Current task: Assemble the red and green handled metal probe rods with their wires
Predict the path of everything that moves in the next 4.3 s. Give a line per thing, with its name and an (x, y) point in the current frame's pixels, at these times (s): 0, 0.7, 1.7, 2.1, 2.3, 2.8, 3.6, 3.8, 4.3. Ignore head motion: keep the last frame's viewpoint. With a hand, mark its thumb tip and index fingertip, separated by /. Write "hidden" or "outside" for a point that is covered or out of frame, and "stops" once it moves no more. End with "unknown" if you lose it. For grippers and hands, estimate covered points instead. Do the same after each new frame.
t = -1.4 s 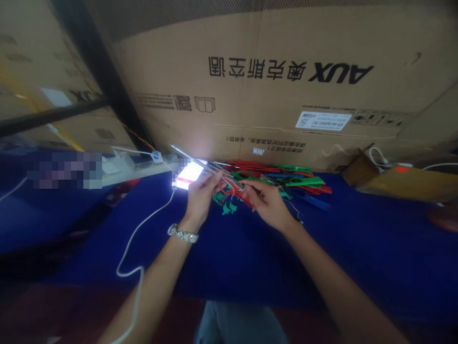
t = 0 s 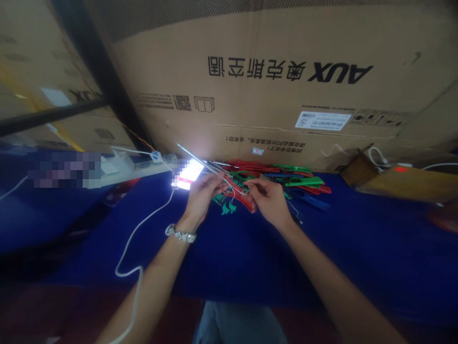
right hand: (245, 184)/(243, 185) (240, 190)/(244, 190) (238, 195)/(237, 195) (240, 195)/(237, 193) (241, 194)/(239, 192) (242, 183)/(243, 187) (240, 195)/(239, 195) stops

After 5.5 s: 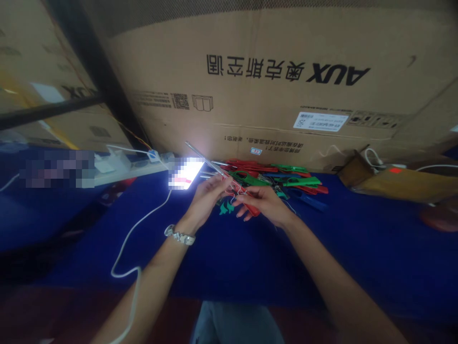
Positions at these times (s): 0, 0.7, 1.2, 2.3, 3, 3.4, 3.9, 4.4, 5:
left hand: (232, 180)/(232, 181) (236, 188)/(234, 189) (237, 188)/(232, 188) (236, 188)/(230, 189) (240, 198)/(235, 195) (229, 187)/(233, 186) (228, 184)/(232, 182) (237, 188)/(240, 187) (231, 181)/(225, 183)
right hand: (237, 197)/(236, 198) (236, 196)/(235, 195) (237, 202)/(236, 194) (236, 200)/(239, 194) (239, 191)/(244, 192) (241, 190)/(243, 192) (237, 192)/(240, 191) stops

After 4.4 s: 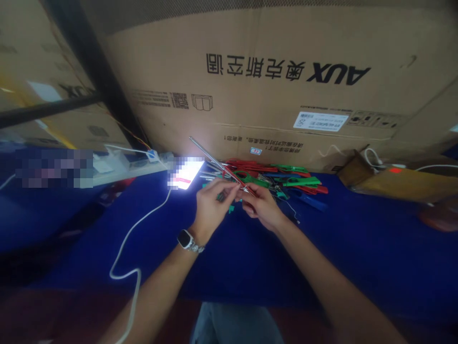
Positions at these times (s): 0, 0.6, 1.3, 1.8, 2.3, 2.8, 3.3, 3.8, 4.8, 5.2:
left hand: (236, 188)/(240, 187) (231, 181)/(225, 183) (233, 184)/(233, 186) (235, 189)/(240, 188) (233, 185)/(232, 183) (238, 187)/(234, 183) (232, 185)/(234, 183) (233, 184)/(225, 186) (239, 192)/(242, 186) (234, 193)/(240, 189)

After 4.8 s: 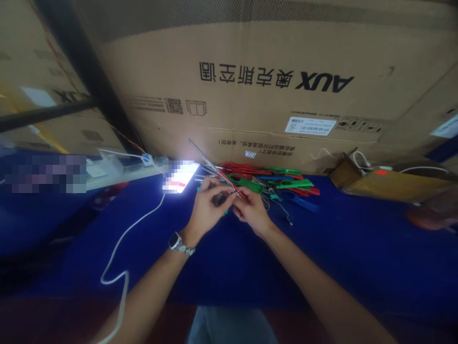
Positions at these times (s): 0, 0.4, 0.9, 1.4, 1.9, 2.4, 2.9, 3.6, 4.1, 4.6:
left hand: (233, 194)/(235, 189) (227, 196)/(233, 192) (229, 196)/(233, 193) (226, 195)/(228, 194) (230, 190)/(231, 191) (228, 190)/(228, 186) (227, 193)/(232, 190) (234, 199)/(238, 198) (230, 182)/(229, 189) (238, 190)/(233, 190)

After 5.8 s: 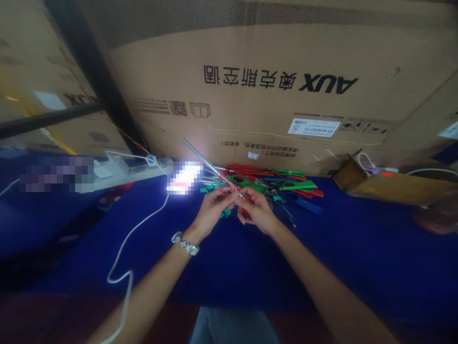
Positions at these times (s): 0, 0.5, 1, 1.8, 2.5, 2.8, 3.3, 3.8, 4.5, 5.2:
red-handled metal probe rod: (217, 172) (216, 177) (211, 178) (224, 171) (219, 176) (225, 178) (229, 177) (234, 178) stops
green plastic trigger with wire: (222, 214) (222, 214) (222, 214) (222, 214) (222, 214) (223, 214) (232, 206) (239, 193) (233, 185) (226, 185)
left hand: (238, 193)/(239, 195) (241, 197)/(239, 196) (234, 193)/(232, 189) (234, 189)/(233, 193) (221, 195)/(219, 198) (225, 199)/(224, 201) (228, 201)/(226, 204) (231, 203)/(228, 206) stops
right hand: (233, 196)/(240, 197) (232, 202)/(241, 199) (235, 197)/(229, 200) (242, 204)/(243, 212) (238, 206)/(233, 204) (227, 212)/(227, 211) (237, 207)/(236, 206) (241, 190)/(246, 190) (232, 184)/(234, 181) (231, 187)/(229, 186)

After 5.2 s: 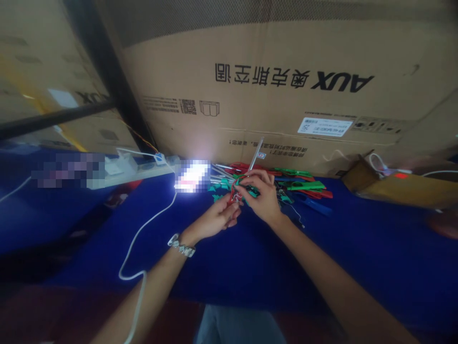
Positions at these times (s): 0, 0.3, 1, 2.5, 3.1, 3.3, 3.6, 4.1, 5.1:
left hand: (244, 203)/(238, 207) (244, 203)/(239, 207) (245, 201)/(240, 203) (245, 200)/(243, 203) (242, 199)/(242, 198) (244, 198)/(242, 202) (241, 193)/(243, 206) (241, 192)/(241, 202) (236, 192)/(239, 204)

